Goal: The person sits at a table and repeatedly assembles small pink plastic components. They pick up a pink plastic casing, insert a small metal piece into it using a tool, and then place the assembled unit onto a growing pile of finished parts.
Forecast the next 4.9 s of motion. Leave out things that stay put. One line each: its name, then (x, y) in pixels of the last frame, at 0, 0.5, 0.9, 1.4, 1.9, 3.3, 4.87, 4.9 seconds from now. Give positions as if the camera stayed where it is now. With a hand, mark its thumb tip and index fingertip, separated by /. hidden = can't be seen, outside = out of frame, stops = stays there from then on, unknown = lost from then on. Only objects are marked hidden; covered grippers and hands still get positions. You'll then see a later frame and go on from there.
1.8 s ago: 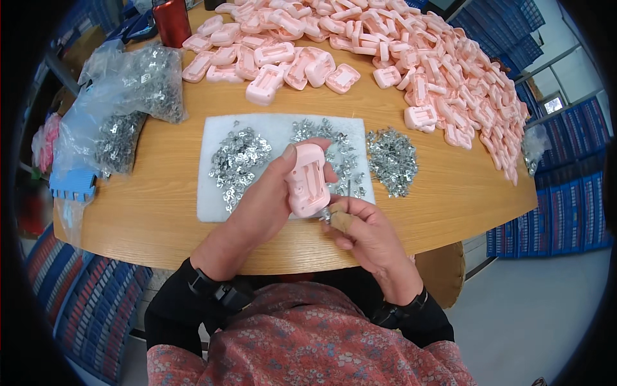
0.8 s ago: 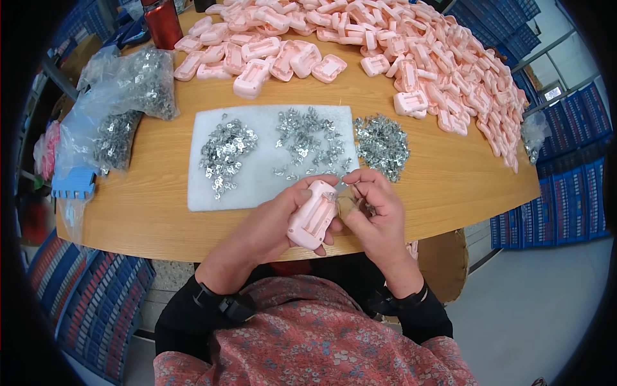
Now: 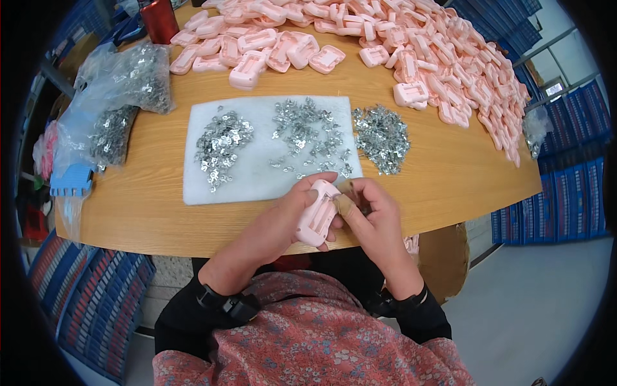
pink plastic casing: (318, 212) (319, 220) (320, 226) (321, 225) (317, 219) (325, 224) (322, 207) (327, 207)
small screwdriver: (361, 200) (353, 196) (358, 198) (363, 201) (350, 212) hidden (363, 237) (369, 235)
small metal battery contact: (328, 198) (328, 205) (328, 211) (326, 209) (323, 207) hidden hidden hidden
left hand: (310, 191)/(331, 179) (315, 199)/(336, 187) (314, 204)/(337, 192) (319, 210)/(329, 190) (321, 216)/(321, 189) (329, 225)/(333, 197) (303, 203)/(312, 182) (304, 205)/(313, 183)
right hand: (344, 204)/(347, 191) (338, 204)/(340, 201) (340, 206)/(338, 204) (344, 212)/(338, 205) (355, 219)/(355, 209) (347, 216)/(346, 201) (336, 240)/(342, 215) (341, 238)/(346, 216)

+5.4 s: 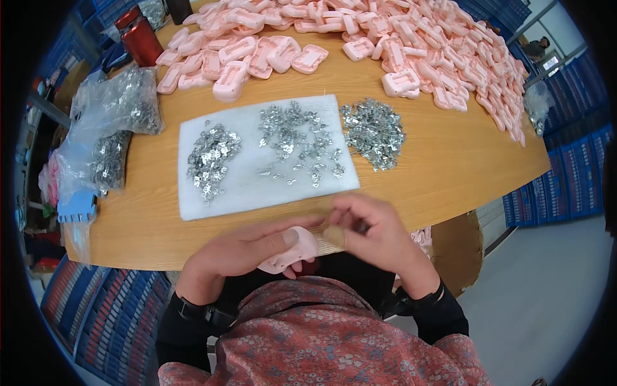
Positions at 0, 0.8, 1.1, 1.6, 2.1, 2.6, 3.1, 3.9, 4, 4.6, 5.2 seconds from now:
pink plastic casing: (289, 250) (261, 234) (261, 234) (262, 236) (265, 240) (246, 205) (281, 203) (280, 228) (281, 228) (285, 226) (285, 225)
small screwdriver: (360, 225) (294, 172) (302, 173) (318, 174) (289, 182) (294, 177) (321, 194) (323, 208) (321, 204) (303, 214) (309, 219)
left hand: (293, 231)/(313, 229) (262, 216)/(286, 205) (266, 221)/(285, 207) (270, 225)/(289, 210) (271, 230)/(289, 214) (259, 201)/(248, 166) (298, 215)/(289, 181) (255, 188)/(300, 189) (256, 188)/(302, 189) (265, 188)/(305, 192) (264, 188)/(304, 191)
right hand: (332, 230)/(328, 213) (294, 179)/(295, 171) (302, 185)/(302, 174) (318, 188)/(318, 173) (304, 189)/(302, 180) (279, 197)/(277, 185) (311, 215)/(313, 209) (295, 216)/(293, 206) (297, 213)/(295, 202) (309, 218)/(304, 206) (311, 223)/(307, 206)

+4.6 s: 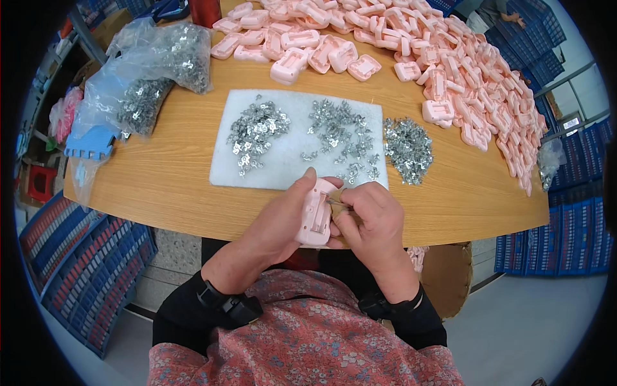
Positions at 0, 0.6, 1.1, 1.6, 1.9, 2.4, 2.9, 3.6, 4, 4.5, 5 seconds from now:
pink plastic casing: (316, 212) (316, 212) (320, 217) (328, 224) (325, 225) (288, 198) (287, 203) (292, 220) (322, 205) (266, 189) (264, 196)
small screwdriver: (339, 204) (344, 210) (375, 195) (377, 192) (372, 194) (365, 197) (356, 201) (350, 190) (360, 222) (368, 176) (326, 132)
left hand: (308, 171)/(341, 185) (307, 172)/(340, 184) (313, 173)/(343, 184) (329, 214)/(335, 192) (319, 209)/(329, 193) (294, 170)/(314, 176) (292, 176)/(318, 183) (306, 201)/(324, 207) (310, 193)/(315, 177) (262, 177)/(281, 153) (269, 181)/(285, 167)
right hand: (342, 209)/(343, 196) (344, 214)/(346, 197) (349, 198)/(345, 191) (347, 200)/(341, 195) (335, 199)/(335, 191) (356, 197)/(346, 195) (327, 204)/(331, 187) (324, 206)/(321, 201) (328, 231)/(338, 202) (343, 178)/(346, 164) (322, 139)/(325, 131)

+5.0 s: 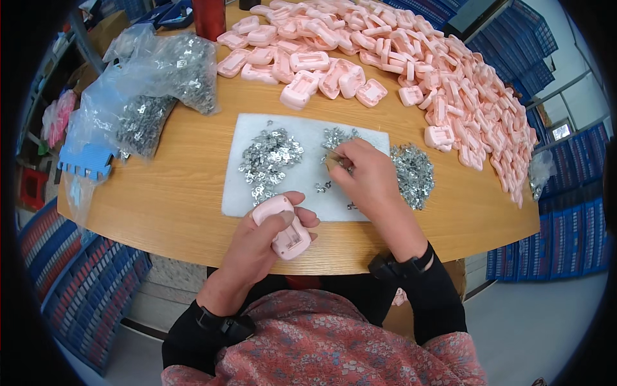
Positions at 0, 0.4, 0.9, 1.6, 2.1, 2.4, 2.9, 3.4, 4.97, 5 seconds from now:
pink plastic casing: (281, 227) (296, 215) (301, 218) (309, 236) (311, 243) (315, 243) (317, 249) (327, 251) (369, 222) (373, 223)
small screwdriver: (339, 161) (329, 227) (367, 221) (352, 204) (353, 227) (332, 233) (362, 228) (362, 213) (406, 237) (410, 229)
small metal battery contact: hidden hidden (330, 216) (337, 231) (322, 227) (318, 228) (322, 231) hidden hidden hidden
left hand: (287, 214)/(301, 197) (315, 204)/(317, 188) (325, 217)/(328, 190) (325, 230)/(334, 207) (303, 193)/(335, 208) (310, 196)/(338, 210) (316, 201)/(342, 211) (324, 240)/(334, 219) (361, 208)/(360, 194) (371, 209)/(367, 195)
right hand: (335, 168)/(338, 160) (332, 217)/(335, 206) (350, 224)/(349, 212) (344, 231)/(340, 232) (333, 234)/(331, 219) (331, 234)/(335, 222) (339, 232)/(335, 221) (337, 229)/(334, 229) (385, 239)/(382, 217) (389, 237)/(386, 216)

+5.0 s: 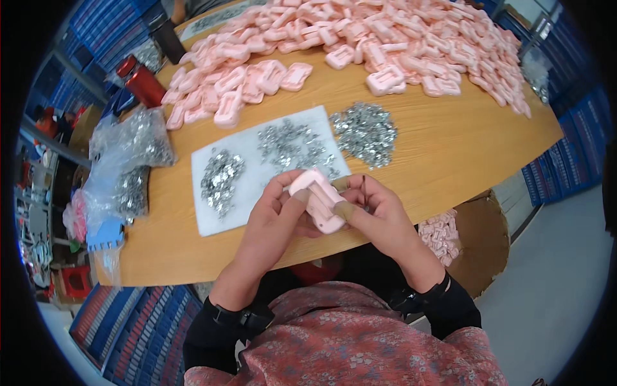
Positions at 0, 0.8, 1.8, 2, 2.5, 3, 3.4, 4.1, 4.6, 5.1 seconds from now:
pink plastic casing: (296, 76) (299, 72) (258, 139) (246, 210) (242, 238) (246, 224) (251, 220) (275, 224) (286, 225) (285, 228)
small screwdriver: (364, 192) hidden hidden (368, 199) (270, 180) (283, 196) (285, 199) (326, 190) (321, 207) (322, 209)
small metal battery contact: hidden hidden hidden hidden (266, 186) (265, 210) (265, 210) (306, 213) (297, 224) (292, 211)
left hand: (303, 189)/(307, 176) (307, 77)/(290, 75) (265, 119)/(274, 107) (229, 178)/(254, 169) (218, 215)/(249, 203) (251, 219)/(256, 194) (262, 216)/(259, 189) (265, 211)/(277, 195) (263, 205)/(289, 187) (271, 204)/(298, 193)
right hand: (337, 209)/(335, 189) (469, 250)/(468, 245) (418, 212)/(416, 203) (352, 202)/(350, 191) (278, 184)/(272, 178) (277, 209)/(271, 197) (281, 216)/(280, 204) (309, 215)/(308, 211) (302, 222)/(301, 222) (307, 217)/(304, 208)

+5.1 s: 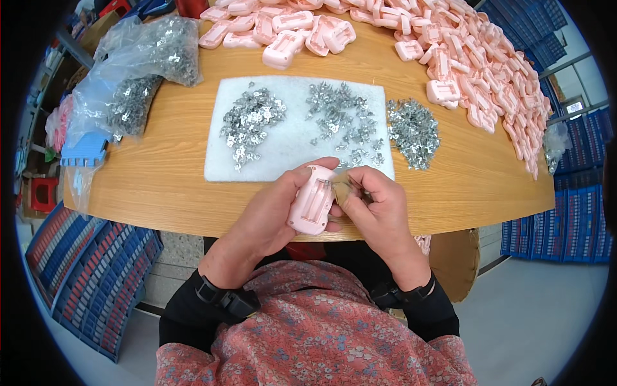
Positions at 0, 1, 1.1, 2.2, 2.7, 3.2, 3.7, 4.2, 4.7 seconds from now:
pink plastic casing: (312, 200) (320, 199) (319, 200) (329, 219) (295, 196) (299, 198) (334, 209) (294, 209) (289, 205)
small screwdriver: (361, 192) (342, 200) (343, 199) (374, 185) (363, 204) (320, 228) (380, 225) (392, 177) (333, 134)
left hand: (308, 169)/(336, 166) (311, 169)/(334, 171) (311, 170)/(334, 171) (322, 201)/(336, 182) (305, 171)/(328, 176) (309, 170)/(318, 169) (300, 199)/(314, 168) (291, 174)/(322, 187) (280, 170)/(318, 183)
right hand: (341, 195)/(341, 185) (342, 211)/(339, 182) (344, 210)/(342, 179) (346, 196)/(339, 185) (338, 201)/(337, 188) (320, 228)/(320, 204) (354, 234)/(353, 215) (375, 175)/(375, 162) (340, 144)/(339, 133)

